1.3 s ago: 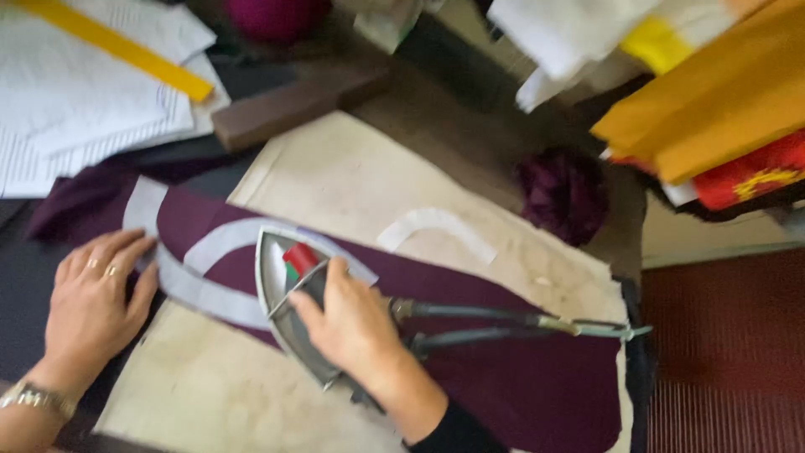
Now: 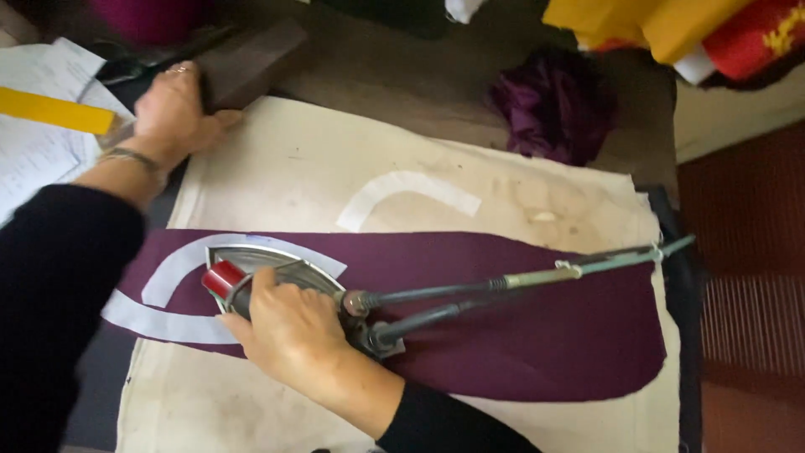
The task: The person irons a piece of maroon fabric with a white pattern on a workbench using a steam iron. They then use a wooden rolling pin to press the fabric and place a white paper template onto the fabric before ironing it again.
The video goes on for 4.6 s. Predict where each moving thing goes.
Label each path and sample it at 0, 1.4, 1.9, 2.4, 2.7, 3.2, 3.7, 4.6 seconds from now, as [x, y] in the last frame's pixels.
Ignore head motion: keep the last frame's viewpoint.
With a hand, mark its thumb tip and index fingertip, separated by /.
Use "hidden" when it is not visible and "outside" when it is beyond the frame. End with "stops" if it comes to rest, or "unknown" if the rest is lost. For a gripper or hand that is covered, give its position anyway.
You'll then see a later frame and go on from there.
steam iron with red knob: [292, 302] [287, 319] [287, 319] [287, 319] [287, 319] [283, 321] [275, 325] [284, 324]
brown wooden pressing bar: [211, 86] [555, 415] [470, 346] stops
left hand: [239, 115]/[196, 85] [136, 295]/[111, 277] [170, 351]/[162, 336] [172, 351]/[165, 337] [173, 353]/[165, 336] [169, 356]/[163, 338] [165, 359]/[160, 340] [171, 372]/[165, 345]
right hand: [223, 316]/[269, 294] outside/[568, 401] [473, 365]/[472, 327] [470, 371]/[466, 320] [313, 352]/[321, 310] [216, 316]/[266, 290] [212, 319]/[267, 297] [220, 311]/[266, 284]

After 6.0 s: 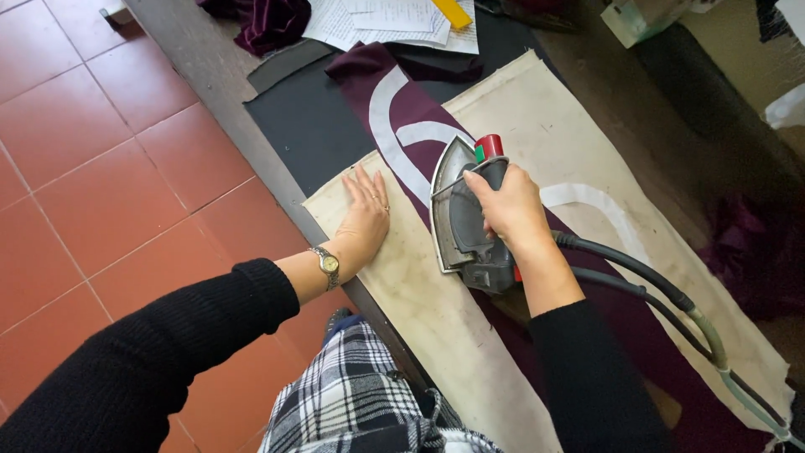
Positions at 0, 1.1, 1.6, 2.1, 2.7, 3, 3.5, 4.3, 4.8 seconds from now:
left hand: [379, 210]/[379, 179] [377, 209]/[379, 177] [378, 208]/[378, 178] [377, 208]/[379, 177] [375, 208]/[377, 177] [375, 207]/[377, 175] [376, 207]/[378, 175] [381, 178]/[380, 143] [393, 142]/[395, 108]

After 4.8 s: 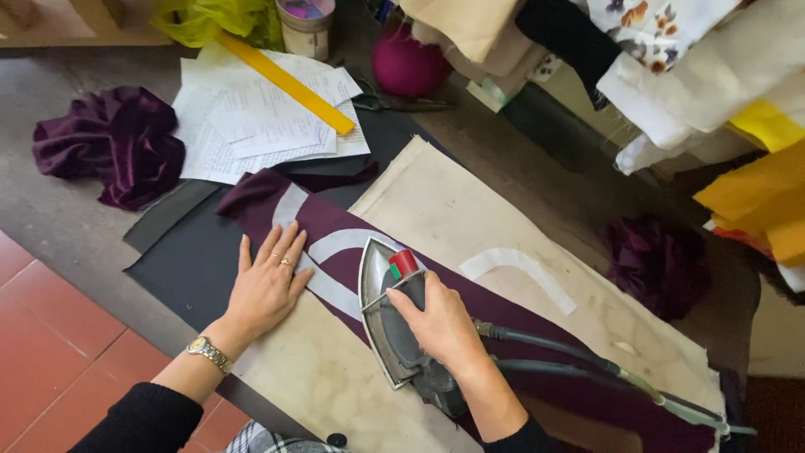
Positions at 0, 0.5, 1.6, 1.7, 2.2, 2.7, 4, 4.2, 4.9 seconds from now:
left hand: [311, 270]/[304, 233] [327, 270]/[327, 235] [316, 275]/[332, 256] [313, 270]/[328, 248] stops

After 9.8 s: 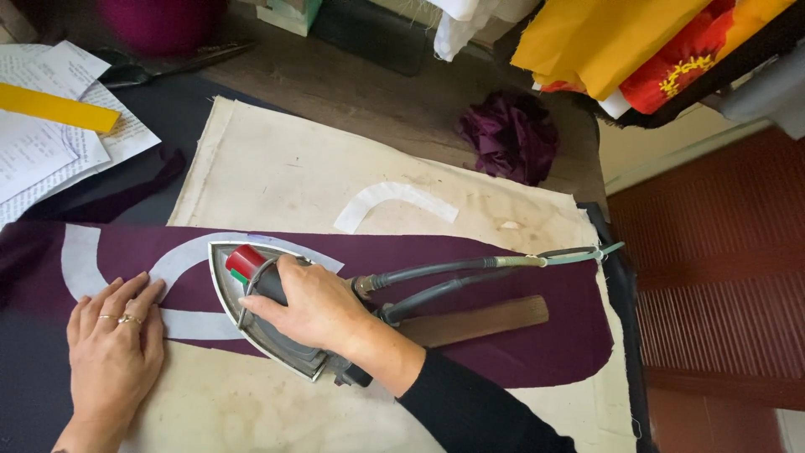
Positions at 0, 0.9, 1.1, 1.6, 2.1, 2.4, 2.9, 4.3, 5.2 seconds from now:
steam iron with red knob: [288, 312] [281, 320] [279, 324] [275, 328] [275, 327] [275, 326] [274, 326] [275, 325] [298, 311]
left hand: [151, 310]/[158, 283] [147, 317]/[151, 288] [146, 322]/[155, 294] [143, 324]/[151, 296] [143, 322]/[151, 295] [143, 322]/[150, 295] [141, 322]/[148, 293] [141, 321]/[150, 296] [427, 452]/[439, 430]
right hand: [246, 302]/[285, 286] [239, 307]/[280, 294] [237, 309]/[278, 297] [235, 313]/[276, 301] [236, 313]/[275, 301] [238, 311]/[275, 302] [235, 310]/[275, 302] [238, 311]/[277, 301] [248, 294]/[290, 286]

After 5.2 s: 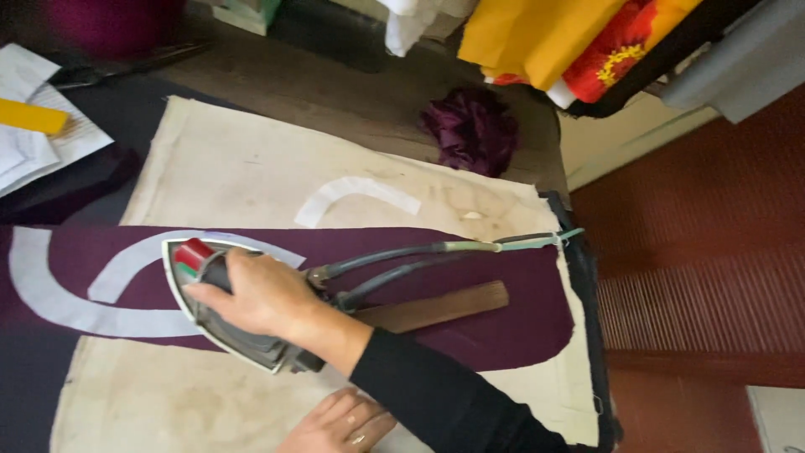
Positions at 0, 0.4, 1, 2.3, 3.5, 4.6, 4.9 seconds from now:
steam iron with red knob: [243, 305] [251, 312] [256, 314] [247, 328] [219, 333] [243, 334] [359, 373]
brown wooden pressing bar: [419, 313] [421, 317] [426, 320] [384, 390] [61, 370] [72, 344] [79, 343]
left hand: [379, 436]/[392, 415] [425, 332]/[426, 306] [424, 328]/[416, 302] [465, 419]/[454, 424] [102, 388]/[27, 363] [111, 359]/[38, 334] [111, 356]/[41, 337]
right hand: [186, 288]/[237, 281] [192, 297]/[237, 285] [196, 300]/[239, 285] [191, 307]/[233, 291] [167, 311]/[222, 309] [201, 327]/[249, 311] [337, 370]/[346, 360]

